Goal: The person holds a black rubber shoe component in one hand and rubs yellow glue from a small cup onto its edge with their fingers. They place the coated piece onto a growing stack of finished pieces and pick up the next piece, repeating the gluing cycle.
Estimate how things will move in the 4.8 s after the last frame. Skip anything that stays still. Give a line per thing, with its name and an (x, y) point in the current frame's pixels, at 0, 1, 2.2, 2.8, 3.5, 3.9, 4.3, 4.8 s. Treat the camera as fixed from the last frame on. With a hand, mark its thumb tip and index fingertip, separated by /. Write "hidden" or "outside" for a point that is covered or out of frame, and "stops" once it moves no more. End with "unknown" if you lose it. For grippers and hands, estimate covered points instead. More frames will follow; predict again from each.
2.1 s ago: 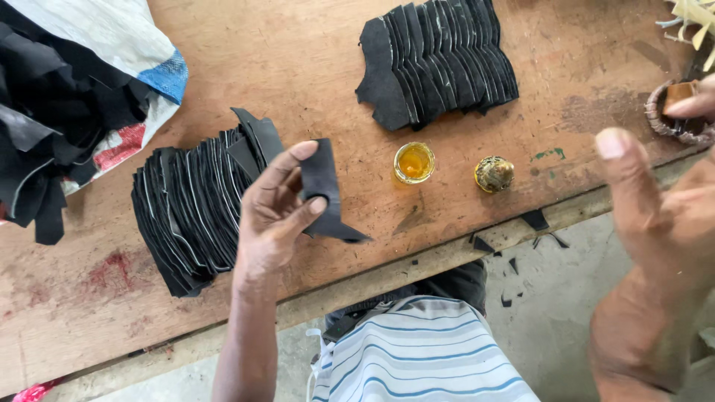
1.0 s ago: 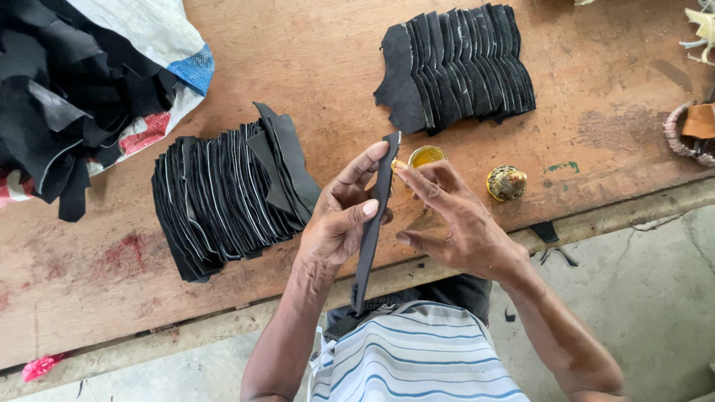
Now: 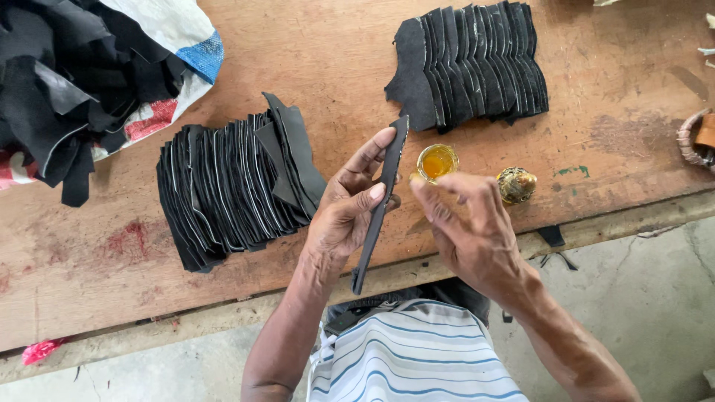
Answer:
black rubber shoe piece: (381, 201) (384, 214) (369, 182) (373, 165) (391, 161) (384, 151) (389, 146) (387, 143)
left hand: (386, 190)/(390, 133) (389, 202)/(396, 142) (366, 196)/(365, 170) (370, 200)/(369, 167) (381, 231)/(385, 164) (381, 213)/(381, 149) (382, 208)/(383, 143) (380, 208)/(380, 143)
right hand: (427, 215)/(405, 193) (412, 198)/(422, 150) (448, 214)/(448, 170) (464, 214)/(466, 180) (409, 268)/(404, 171) (409, 265)/(398, 200) (410, 242)/(402, 202) (403, 248)/(391, 226)

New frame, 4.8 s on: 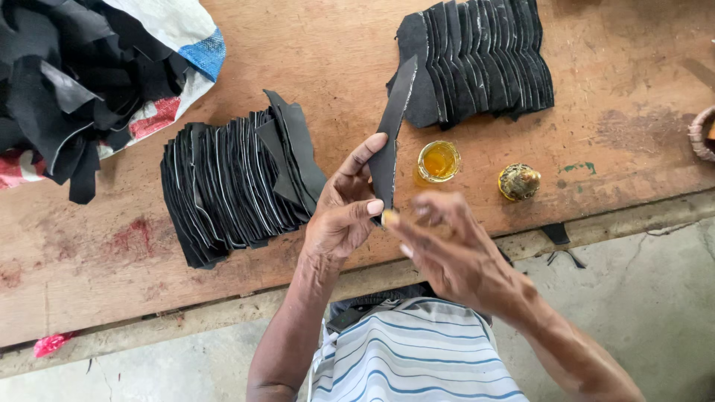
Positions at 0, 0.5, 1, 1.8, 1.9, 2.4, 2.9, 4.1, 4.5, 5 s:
black rubber shoe piece: (389, 140) (399, 160) (403, 158) (362, 80) (366, 81) (389, 63) (409, 75) stops
black rubber shoe piece: (303, 147) (303, 147) (303, 147) (303, 147) (303, 147) (303, 147) (303, 147) (308, 163) (324, 147) (344, 194)
left hand: (381, 205)/(382, 140) (381, 226)/(393, 152) (380, 225)/(393, 155) (348, 148)/(341, 84) (329, 124)/(344, 78) (379, 73)/(374, 36) (396, 83)/(386, 45) (308, 148)/(290, 106) (309, 138)/(284, 109) (347, 195)/(336, 135)
right hand: (405, 246)/(391, 224) (413, 206)/(411, 168) (412, 224)/(413, 178) (430, 240)/(431, 203) (451, 222)/(463, 179) (480, 202)/(510, 150) (485, 199)/(515, 147) (450, 217)/(459, 157) (438, 206)/(444, 164) (458, 219)/(460, 182)

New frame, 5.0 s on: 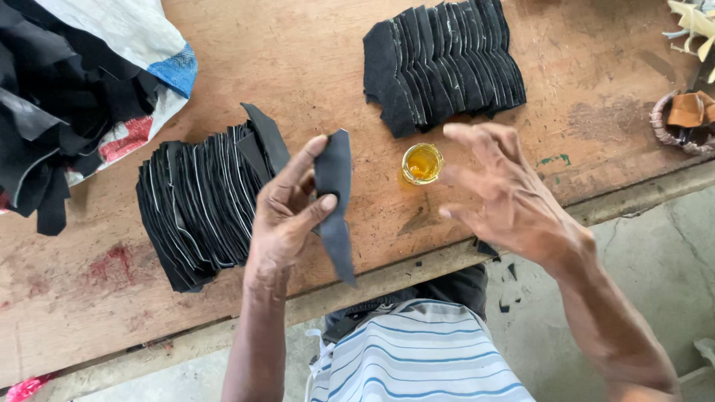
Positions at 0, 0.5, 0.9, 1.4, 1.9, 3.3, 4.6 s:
black rubber shoe piece: (333, 203) (368, 218) (377, 225) (375, 217) (370, 205) (379, 210) (357, 166)
left hand: (334, 203)/(318, 144) (367, 222)/(364, 154) (373, 231)/(377, 156) (375, 229)/(370, 140) (371, 213)/(363, 131) (374, 225)/(371, 138) (359, 212)/(347, 161)
right hand: (445, 219)/(445, 182) (428, 234)/(439, 152) (409, 242)/(407, 150) (406, 247)/(394, 181) (408, 230)/(394, 197) (396, 214)/(396, 168) (453, 201)/(448, 168)

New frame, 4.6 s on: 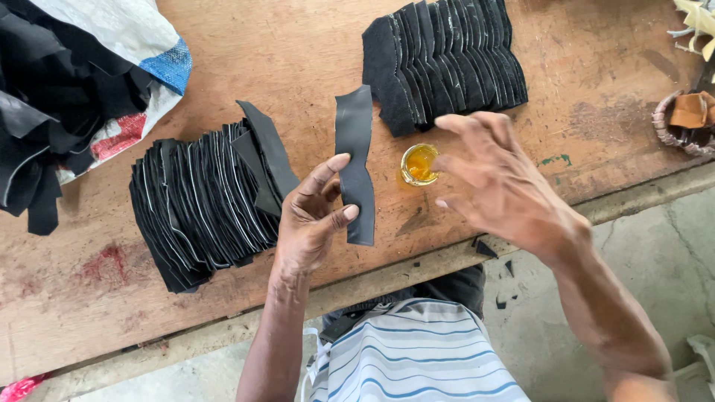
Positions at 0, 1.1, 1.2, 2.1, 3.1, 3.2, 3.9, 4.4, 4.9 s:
black rubber shoe piece: (355, 168) (368, 148) (365, 146) (373, 145) (368, 145) (375, 150) (377, 147) (373, 144) (397, 174)
left hand: (356, 212)/(345, 160) (370, 213)/(355, 136) (368, 213)/(350, 136) (366, 211)/(358, 137) (362, 207)/(353, 146) (367, 210)/(362, 139) (371, 214)/(361, 135) (368, 211)/(356, 134) (376, 244)/(382, 161)
right hand: (452, 201)/(447, 168) (396, 265)/(385, 208) (397, 256)/(387, 214) (416, 202)/(400, 174) (385, 249)/(369, 211) (394, 225)/(379, 191) (394, 243)/(385, 207) (391, 243)/(380, 213) (434, 153)/(445, 111)

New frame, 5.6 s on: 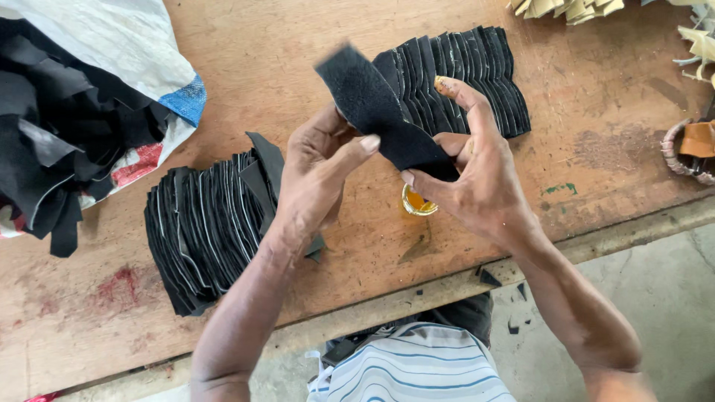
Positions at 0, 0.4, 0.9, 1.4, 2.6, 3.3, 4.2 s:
black rubber shoe piece: (385, 121) (362, 114) (386, 109) stops
black rubber shoe piece: (271, 168) (271, 168) (271, 168) (271, 168) (292, 192) (363, 251) (366, 254)
left hand: (368, 146)/(368, 117) (365, 123)/(362, 95) (383, 117)/(372, 95) (353, 89)/(339, 70) (278, 163)/(256, 133) (354, 234)/(352, 167) (363, 238)/(365, 166)
right hand: (404, 174)/(445, 79) (489, 139)/(581, 53) (492, 169)/(560, 95) (445, 208)/(477, 126) (444, 229)/(437, 186) (439, 256)/(460, 176) (396, 273)/(389, 184)

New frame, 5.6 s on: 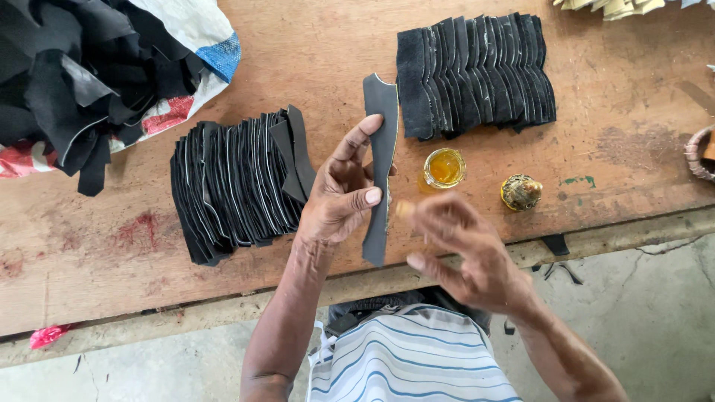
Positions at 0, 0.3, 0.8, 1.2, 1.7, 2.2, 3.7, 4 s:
black rubber shoe piece: (381, 173) (382, 183) (396, 201) (389, 177) (371, 168) (378, 160) (378, 153) (391, 167)
left hand: (379, 193)/(376, 123) (380, 194)/(383, 129) (390, 221)/(400, 148) (385, 195)/(387, 120) (370, 178)/(362, 153) (378, 189)/(375, 150) (378, 192)/(374, 128) (386, 212)/(389, 144)
right hand: (405, 263)/(399, 218) (427, 190)/(426, 157) (436, 157)/(454, 88) (396, 241)/(396, 180) (449, 214)/(452, 176) (430, 223)/(441, 176) (394, 259)/(385, 213) (401, 223)/(397, 175)

